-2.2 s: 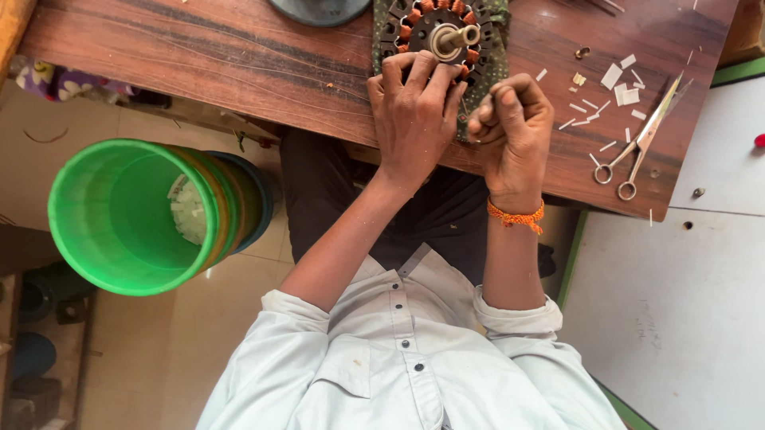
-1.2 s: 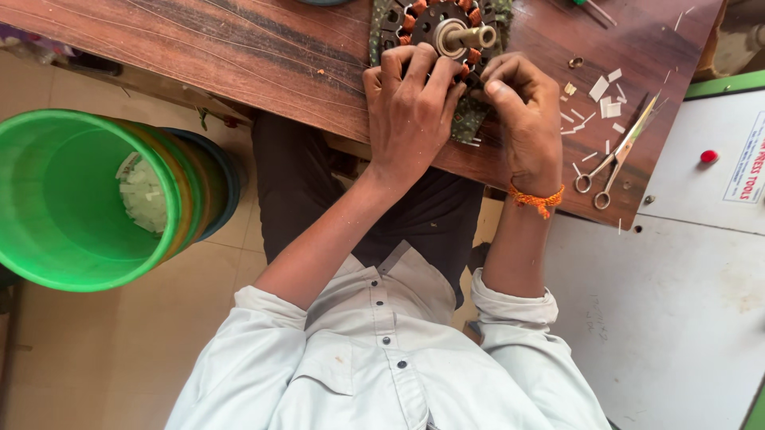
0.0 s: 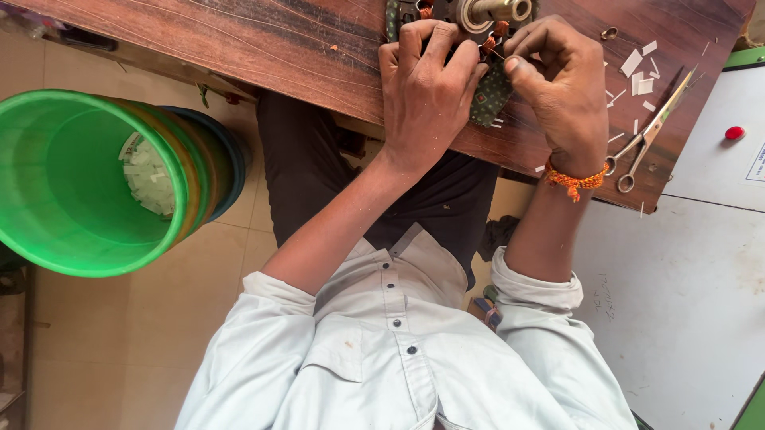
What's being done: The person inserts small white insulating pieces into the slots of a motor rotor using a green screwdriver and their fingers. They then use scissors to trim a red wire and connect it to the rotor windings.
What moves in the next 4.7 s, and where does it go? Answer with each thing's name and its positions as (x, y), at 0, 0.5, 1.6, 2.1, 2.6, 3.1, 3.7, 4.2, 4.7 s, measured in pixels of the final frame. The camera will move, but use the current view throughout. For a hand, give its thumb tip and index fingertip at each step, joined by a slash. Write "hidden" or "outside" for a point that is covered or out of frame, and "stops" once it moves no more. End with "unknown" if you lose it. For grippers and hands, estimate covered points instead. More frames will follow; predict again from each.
left hand: (488, 62)/(468, 52) (485, 60)/(491, 20) (484, 61)/(495, 41) (478, 65)/(493, 48) (484, 63)/(488, 53) (481, 65)/(483, 55) (476, 55)/(477, 40) stops
right hand: (508, 62)/(514, 61) (504, 66)/(510, 62) (498, 63)/(509, 60) (504, 90)/(504, 83) (525, 76)/(516, 76) (494, 114)/(501, 80) (478, 88)/(481, 38) (491, 64)/(500, 34) (465, 94)/(474, 77)

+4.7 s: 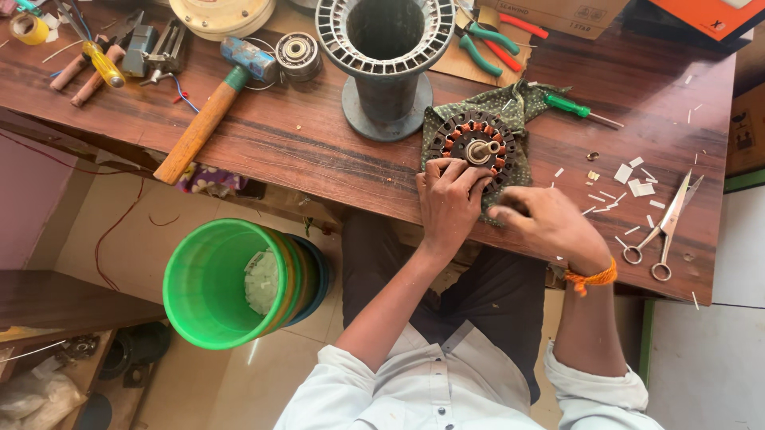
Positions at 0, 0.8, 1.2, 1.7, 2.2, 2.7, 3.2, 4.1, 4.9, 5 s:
left hand: (488, 181)/(488, 171) (488, 181)/(488, 172) (489, 180)/(488, 172) (490, 178)/(489, 171) (491, 183)/(488, 174) (490, 191)/(486, 169) (465, 257)/(461, 249) (489, 205)/(489, 185) (491, 195)/(482, 179) (492, 196)/(484, 179)
right hand: (489, 206)/(497, 195) (493, 205)/(494, 195) (497, 203)/(501, 196) (518, 199)/(520, 193) (501, 181)/(506, 176) (650, 216)/(655, 217) (470, 240)/(467, 224) (564, 218)/(559, 223) (517, 204)/(522, 208) (514, 203)/(519, 207)

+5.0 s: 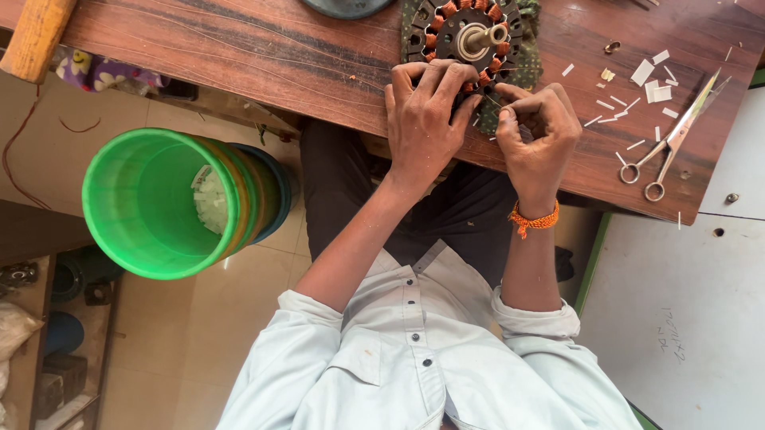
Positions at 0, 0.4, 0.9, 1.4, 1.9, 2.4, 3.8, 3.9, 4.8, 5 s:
right hand: (504, 108)/(510, 112) (505, 106)/(509, 106) (504, 100)/(506, 97) (520, 120)/(526, 96) (507, 131)/(518, 104) (476, 151)/(485, 133) (487, 138)/(495, 124) (470, 159)/(466, 137) (516, 134)/(521, 95) (554, 112)/(560, 81)

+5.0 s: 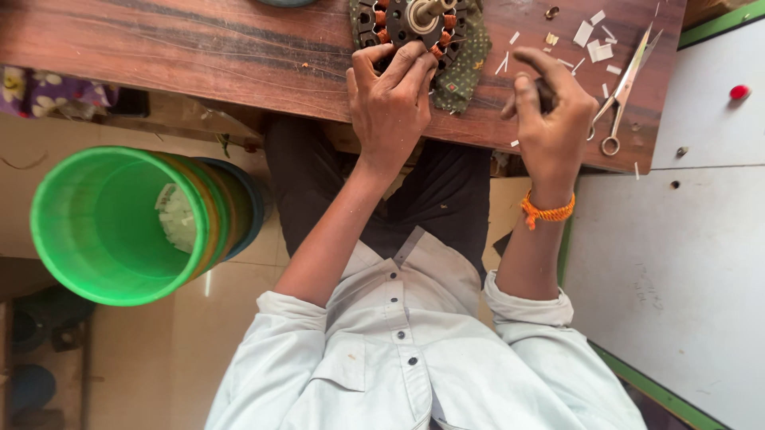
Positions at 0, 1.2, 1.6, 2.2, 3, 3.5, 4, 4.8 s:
motor rotor with copper windings: (416, 17) (414, 16) (406, 15) (410, 12) (444, 36) (444, 46) (444, 40) (446, 38)
steel scissors: (620, 96) (620, 96) (618, 106) (626, 76) (629, 92) stops
left hand: (432, 67)/(429, 55) (414, 76)/(418, 64) (380, 44)/(386, 30) outside outside (435, 62)/(427, 32) (440, 59)/(429, 24) (419, 69)/(417, 17)
right hand: (507, 71)/(509, 42) (674, 81)/(674, 82) (611, 123)/(656, 72) (582, 79)/(599, 58) (481, 34)/(477, 7) (473, 42)/(474, 20) (464, 29)/(468, 14) (477, 36)/(473, 15)

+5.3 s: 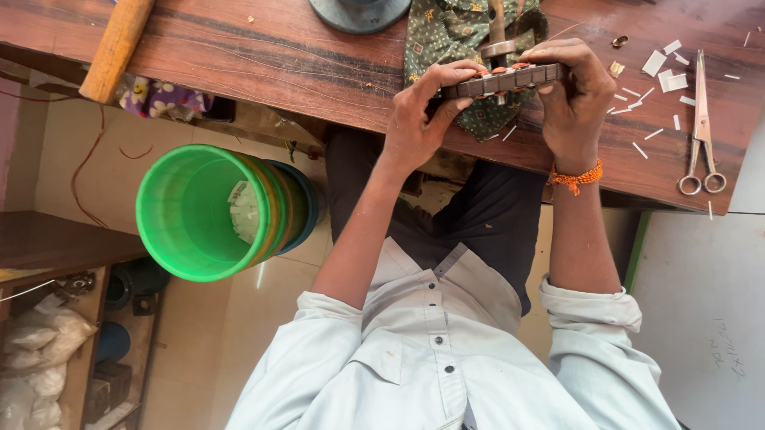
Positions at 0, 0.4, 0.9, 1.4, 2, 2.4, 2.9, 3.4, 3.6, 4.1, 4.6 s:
motor rotor with copper windings: (502, 80) (509, 75) (511, 79) (508, 86) (513, 100) (522, 116) (510, 118) (536, 133) (512, 84) (492, 60) (491, 63)
green patterned cloth: (459, 36) (459, 36) (459, 36) (459, 36) (459, 36) (459, 36) (459, 36) (474, 39) (453, 51) (517, 117) (517, 117)
left hand: (474, 102)/(474, 71) (471, 100)/(478, 61) (471, 102)/(468, 63) (463, 108)/(464, 85) (463, 123)/(471, 93) (472, 138)/(480, 121) (466, 152)/(470, 134) (451, 111)/(446, 92) (451, 110)/(446, 95) (447, 87)/(435, 67) (463, 75)/(453, 45)
right hand: (536, 78)/(538, 53) (551, 74)/(552, 45) (552, 79)/(553, 51) (549, 83)/(553, 56) (553, 95)/(566, 70) (636, 102)/(637, 89) (506, 100)/(526, 77) (550, 106)/(566, 82) (528, 55)/(535, 32) (688, 34)/(676, 31) (697, 173)/(729, 148)

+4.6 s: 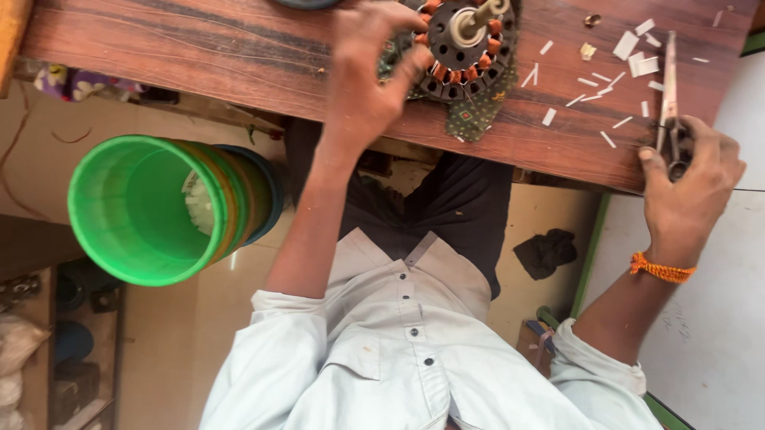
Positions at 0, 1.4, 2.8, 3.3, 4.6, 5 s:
steel scissors: (669, 113) (671, 286) (394, 165) (376, 170) (451, 214) (488, 234)
left hand: (423, 56)/(410, 21) (389, 85)/(385, 78) (393, 147)/(395, 150) (396, 159)/(399, 162) (418, 190)/(438, 151) (459, 150)/(475, 145)
right hand: (659, 157)/(691, 132) (661, 279)/(670, 275) (419, 156)/(418, 140) (426, 161)/(419, 144) (473, 204)/(476, 199) (496, 226)/(498, 222)

